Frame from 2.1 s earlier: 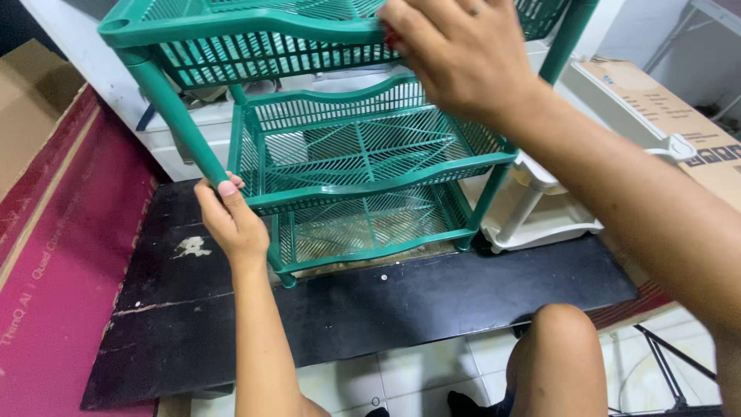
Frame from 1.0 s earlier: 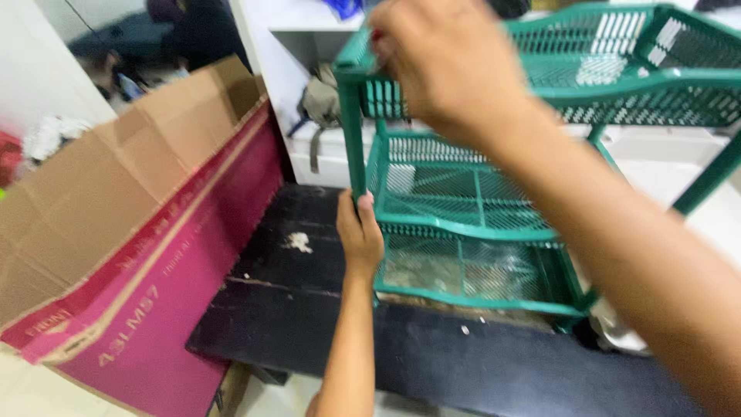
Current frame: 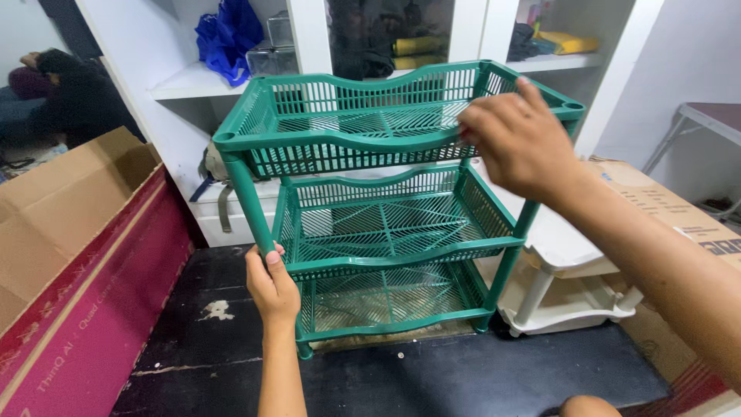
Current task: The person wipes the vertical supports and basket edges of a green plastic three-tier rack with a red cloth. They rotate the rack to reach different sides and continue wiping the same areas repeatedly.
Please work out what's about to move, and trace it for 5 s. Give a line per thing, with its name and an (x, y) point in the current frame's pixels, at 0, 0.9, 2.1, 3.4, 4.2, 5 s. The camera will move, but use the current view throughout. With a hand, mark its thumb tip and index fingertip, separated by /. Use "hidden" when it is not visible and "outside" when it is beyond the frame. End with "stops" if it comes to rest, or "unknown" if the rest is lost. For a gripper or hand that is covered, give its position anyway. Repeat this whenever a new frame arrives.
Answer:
red cloth: (465, 132) (217, 125) (551, 99) (410, 141) (544, 88) (329, 132)
right hand: (476, 136)/(468, 118) (230, 132)/(222, 116) (556, 98)/(551, 95) (422, 141)/(418, 124) (510, 84)/(503, 84) (341, 129)/(331, 120)

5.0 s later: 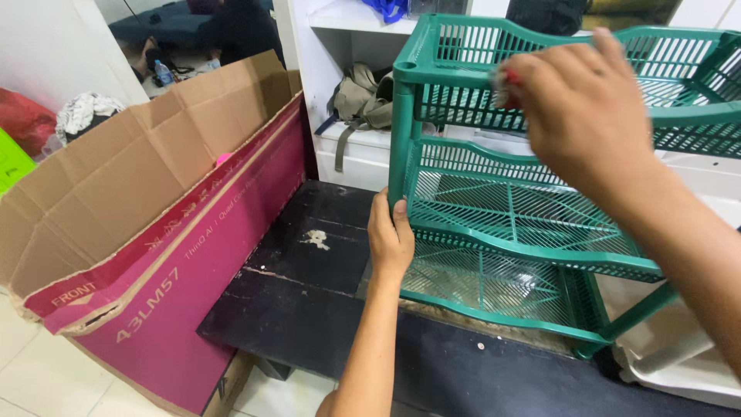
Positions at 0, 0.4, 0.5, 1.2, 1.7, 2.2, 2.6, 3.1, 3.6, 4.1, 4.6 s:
red cloth: (507, 87) (693, 122) (739, 115) (494, 24) (464, 70) outside outside (429, 35) (529, 99) outside (592, 51)
right hand: (523, 87)/(515, 73) (718, 124)/(716, 116) outside (538, 23)/(529, 9) (503, 89)/(496, 66) outside outside (436, 19)/(428, 11) (534, 113)/(542, 88) outside outside

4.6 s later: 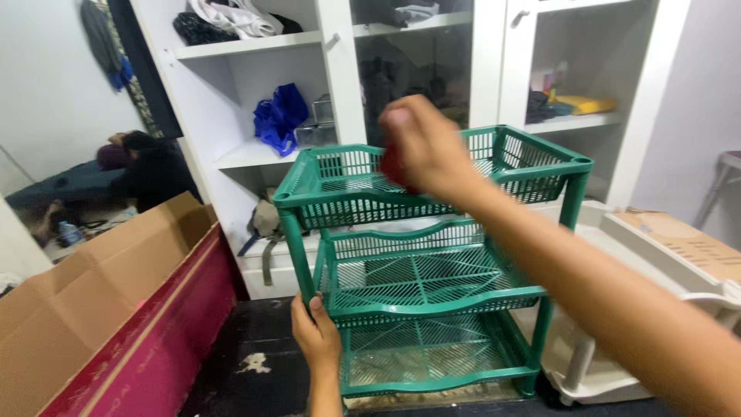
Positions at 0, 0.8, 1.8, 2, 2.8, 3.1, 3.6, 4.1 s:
red cloth: (396, 166) (413, 200) (463, 224) (474, 230) (359, 312) (410, 310) (477, 298) (530, 285)
left hand: (315, 297)/(313, 289) (315, 295)/(313, 289) (313, 302)/(316, 288) (307, 312)/(310, 293) (312, 320)/(307, 298) stops
right hand: (404, 117)/(396, 125) (412, 206)/(414, 194) unknown

